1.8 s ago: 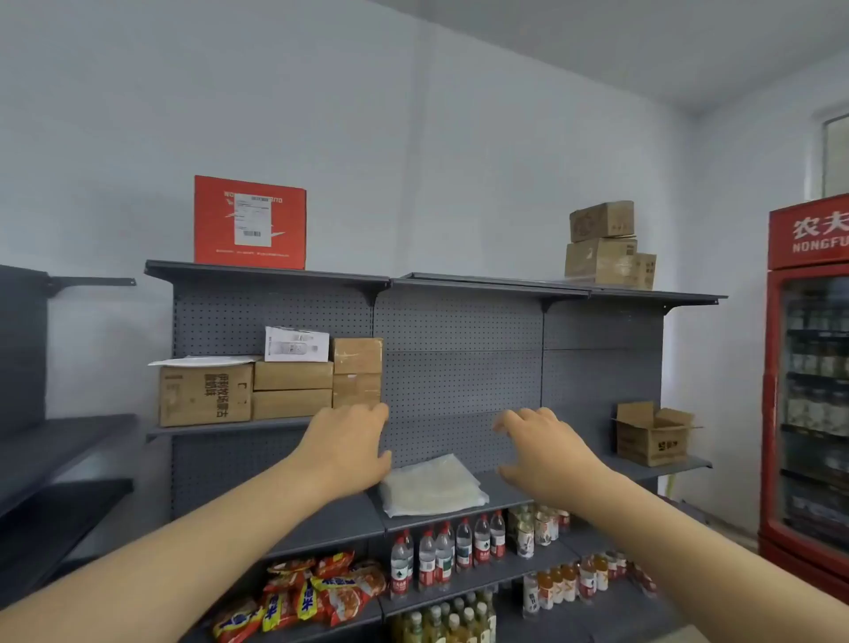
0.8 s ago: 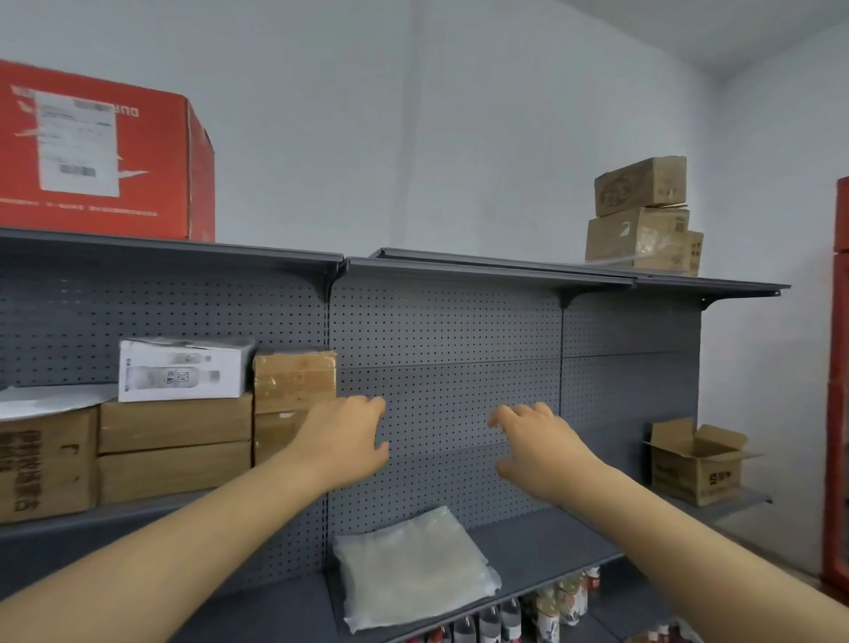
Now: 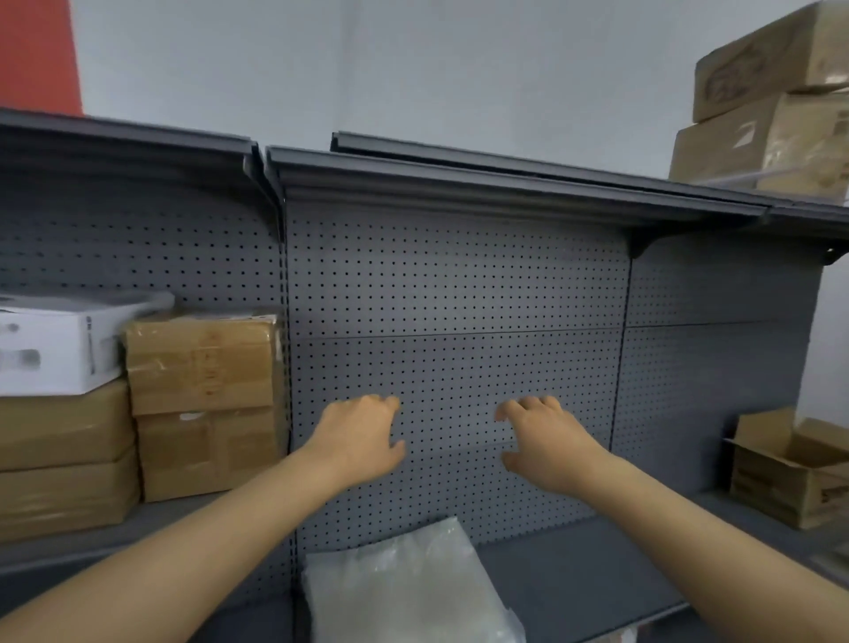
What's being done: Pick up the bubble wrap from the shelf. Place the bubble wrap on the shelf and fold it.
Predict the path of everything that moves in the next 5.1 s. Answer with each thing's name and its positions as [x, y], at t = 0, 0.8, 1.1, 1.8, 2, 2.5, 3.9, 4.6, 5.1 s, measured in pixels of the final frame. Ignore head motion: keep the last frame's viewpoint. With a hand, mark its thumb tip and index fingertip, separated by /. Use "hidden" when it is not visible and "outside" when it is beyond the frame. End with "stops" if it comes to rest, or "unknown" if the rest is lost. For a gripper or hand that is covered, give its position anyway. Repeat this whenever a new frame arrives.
stack of bubble wrap sheets: [405, 593] [405, 593] [405, 593] [408, 597] [407, 601] [414, 595] outside outside outside
left hand: [410, 432]/[398, 408] [429, 492]/[419, 479] [418, 519]/[405, 509] [344, 602]/[316, 574] [343, 600]/[304, 626] [360, 588]/[349, 618] [655, 582]/[650, 582] [828, 607]/[815, 607] outside
right hand: [500, 448]/[495, 405] [478, 503]/[475, 479] [465, 535]/[463, 513] [468, 580]/[474, 572] [466, 577]/[465, 567] [470, 579]/[470, 589] outside outside outside

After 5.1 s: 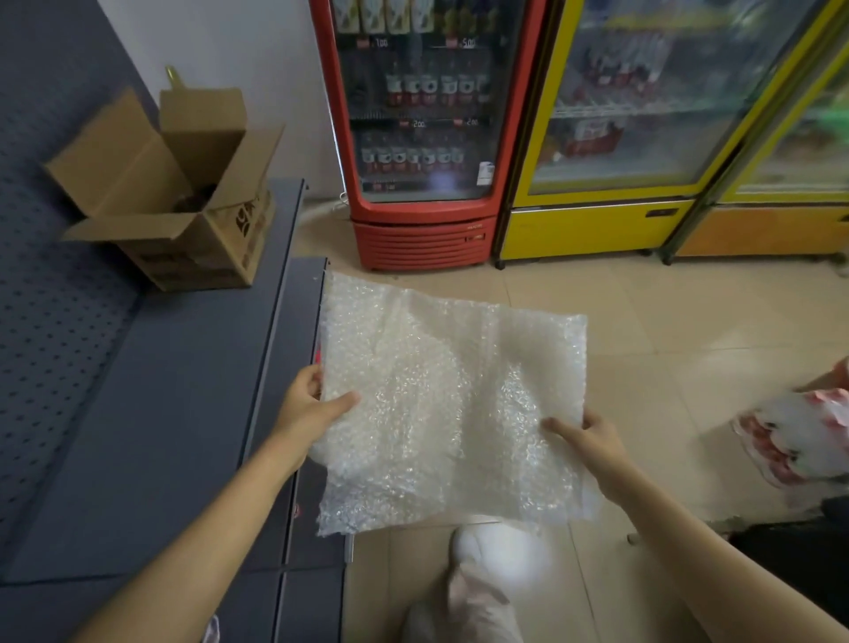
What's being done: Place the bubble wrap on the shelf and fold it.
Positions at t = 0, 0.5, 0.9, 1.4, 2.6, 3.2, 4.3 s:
stack of bubble wrap sheets: [451, 407] [438, 296] [369, 250] [302, 223] [123, 286] [122, 291] [109, 288]
left hand: [359, 396]/[334, 368] [357, 328]/[334, 315] [307, 312]/[286, 307] [252, 335]/[231, 336] [130, 427]/[98, 444] [140, 454]/[124, 475] [116, 482]/[105, 484]
right hand: [543, 422]/[549, 414] [512, 315]/[521, 314] [445, 270]/[455, 266] [369, 252]/[373, 245] [196, 290]/[195, 279] [198, 289]/[216, 288] [190, 291]/[168, 271]

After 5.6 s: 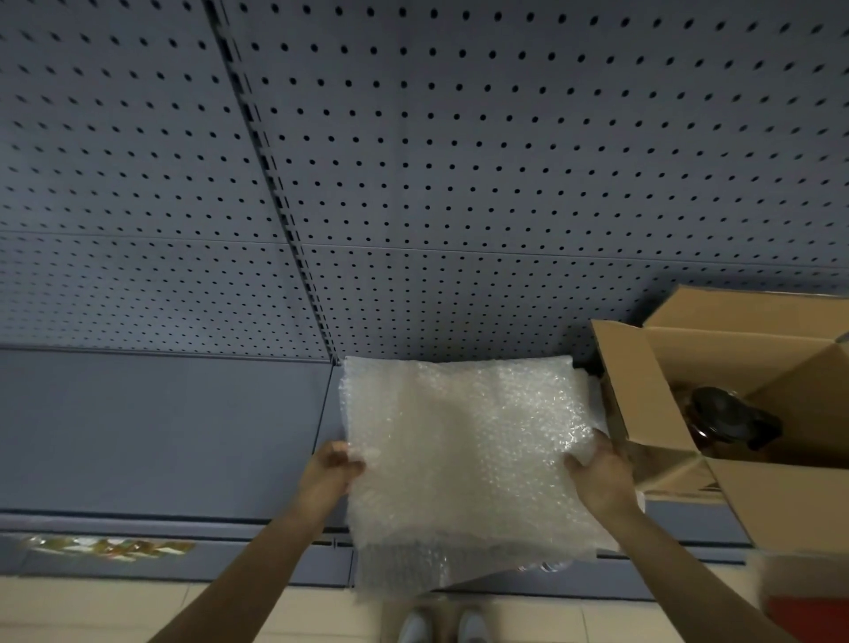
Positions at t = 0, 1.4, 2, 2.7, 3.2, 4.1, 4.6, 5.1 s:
clear bubble wrap sheet: [464, 457] [410, 464] [407, 463] [499, 446] [547, 469] [447, 411] [447, 403] [434, 404]
left hand: [366, 466]/[365, 459] [398, 427]/[397, 419] [373, 433]/[373, 420] [409, 375]/[419, 305] [467, 454]/[477, 368] [410, 381]/[412, 390] [418, 424]/[400, 362] [410, 420]/[387, 342]
right hand: [566, 458]/[590, 437] [390, 457]/[385, 429] [436, 432]/[435, 428] [516, 422]/[504, 387] [567, 446]/[560, 409] [484, 499]/[491, 395] [502, 456]/[494, 388] [489, 451]/[466, 398]

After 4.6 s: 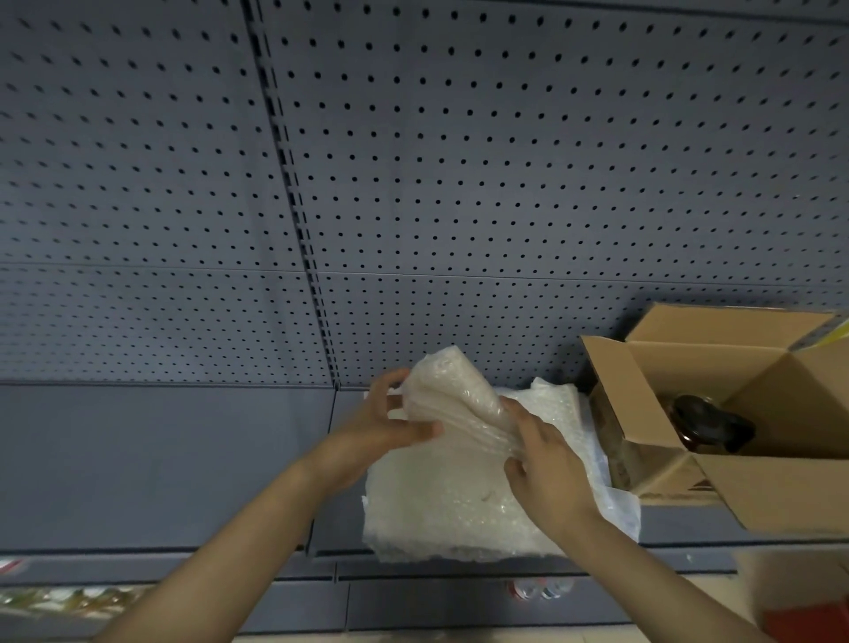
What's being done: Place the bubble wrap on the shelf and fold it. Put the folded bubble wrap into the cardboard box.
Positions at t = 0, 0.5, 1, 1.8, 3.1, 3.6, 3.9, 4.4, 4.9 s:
clear bubble wrap sheet: [462, 411] [450, 412] [443, 431] [441, 414] [792, 399] [737, 435] [742, 443] [738, 453] [734, 450]
left hand: [440, 428]/[418, 375] [431, 426]/[406, 356] [429, 440]/[415, 383] [425, 420]/[406, 364] [777, 387]/[780, 363] [709, 415]/[710, 405] [710, 435]/[708, 421] [714, 441]/[711, 438] [655, 379]/[655, 352]
right hand: [514, 460]/[502, 396] [501, 455]/[477, 407] [492, 471]/[465, 418] [485, 460]/[471, 401] outside/[836, 363] [790, 394]/[773, 389] [816, 444]/[768, 422] [816, 450]/[778, 441] [781, 410]/[730, 381]

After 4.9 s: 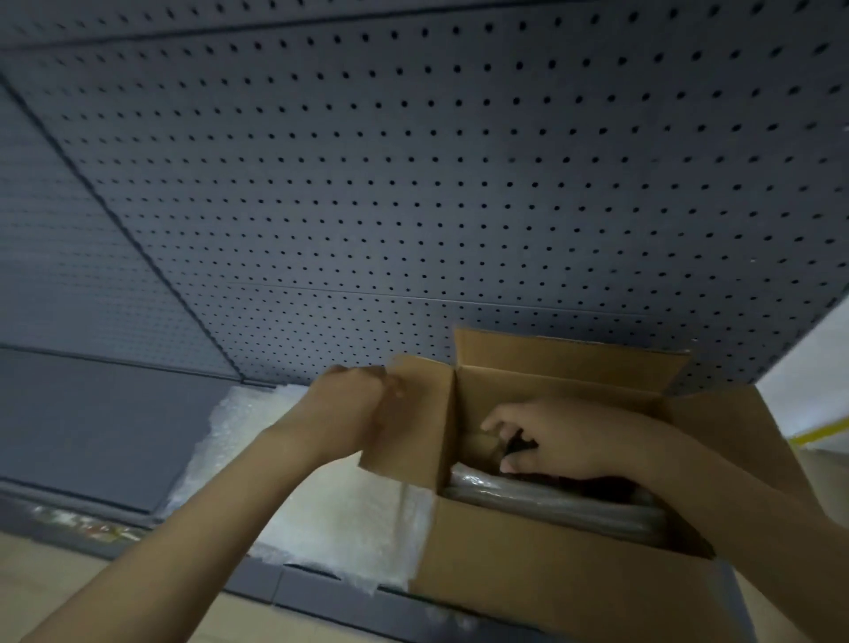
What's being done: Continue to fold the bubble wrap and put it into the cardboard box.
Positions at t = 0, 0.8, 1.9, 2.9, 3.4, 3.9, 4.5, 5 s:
clear bubble wrap sheet: hidden hidden [304, 455] [242, 455] [256, 427] [282, 440] [280, 439] [270, 441]
left hand: [384, 408]/[411, 379] [179, 441]/[208, 410] [261, 489]/[297, 456] [219, 466]/[248, 443] [217, 462]/[247, 438] [250, 470]/[282, 444] [241, 451]/[267, 435] [234, 451]/[277, 405]
right hand: [495, 464]/[474, 422] [245, 440]/[260, 412] [350, 453]/[393, 427] [261, 454]/[273, 430] [271, 437]/[290, 421] [269, 492]/[302, 443] [274, 508]/[303, 451] [272, 465]/[284, 421]

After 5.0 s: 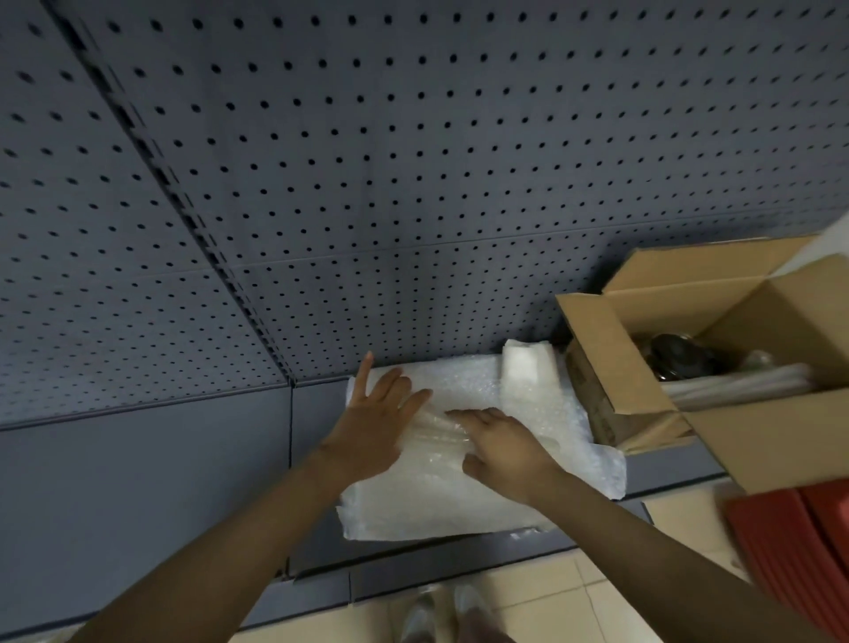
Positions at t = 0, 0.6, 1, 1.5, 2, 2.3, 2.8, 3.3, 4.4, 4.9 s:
clear bubble wrap sheet: [438, 431] [494, 453] [589, 439] [777, 298] [718, 302] [694, 311] [682, 316] [701, 313] stops
left hand: [385, 458]/[419, 391] [441, 451]/[456, 413] [510, 435]/[528, 396] [725, 311]/[727, 269] [678, 304]/[684, 276] [656, 310]/[659, 283] [641, 313]/[638, 301] [675, 332]/[658, 292] [666, 306]/[652, 294] [663, 310]/[656, 299]
right hand: [466, 453]/[446, 403] [532, 474]/[524, 420] [638, 476]/[617, 416] [834, 312]/[809, 264] [763, 298]/[740, 280] [736, 303]/[710, 280] [737, 347]/[708, 300] [697, 353]/[683, 334] [704, 363]/[692, 359] [712, 360]/[694, 364]

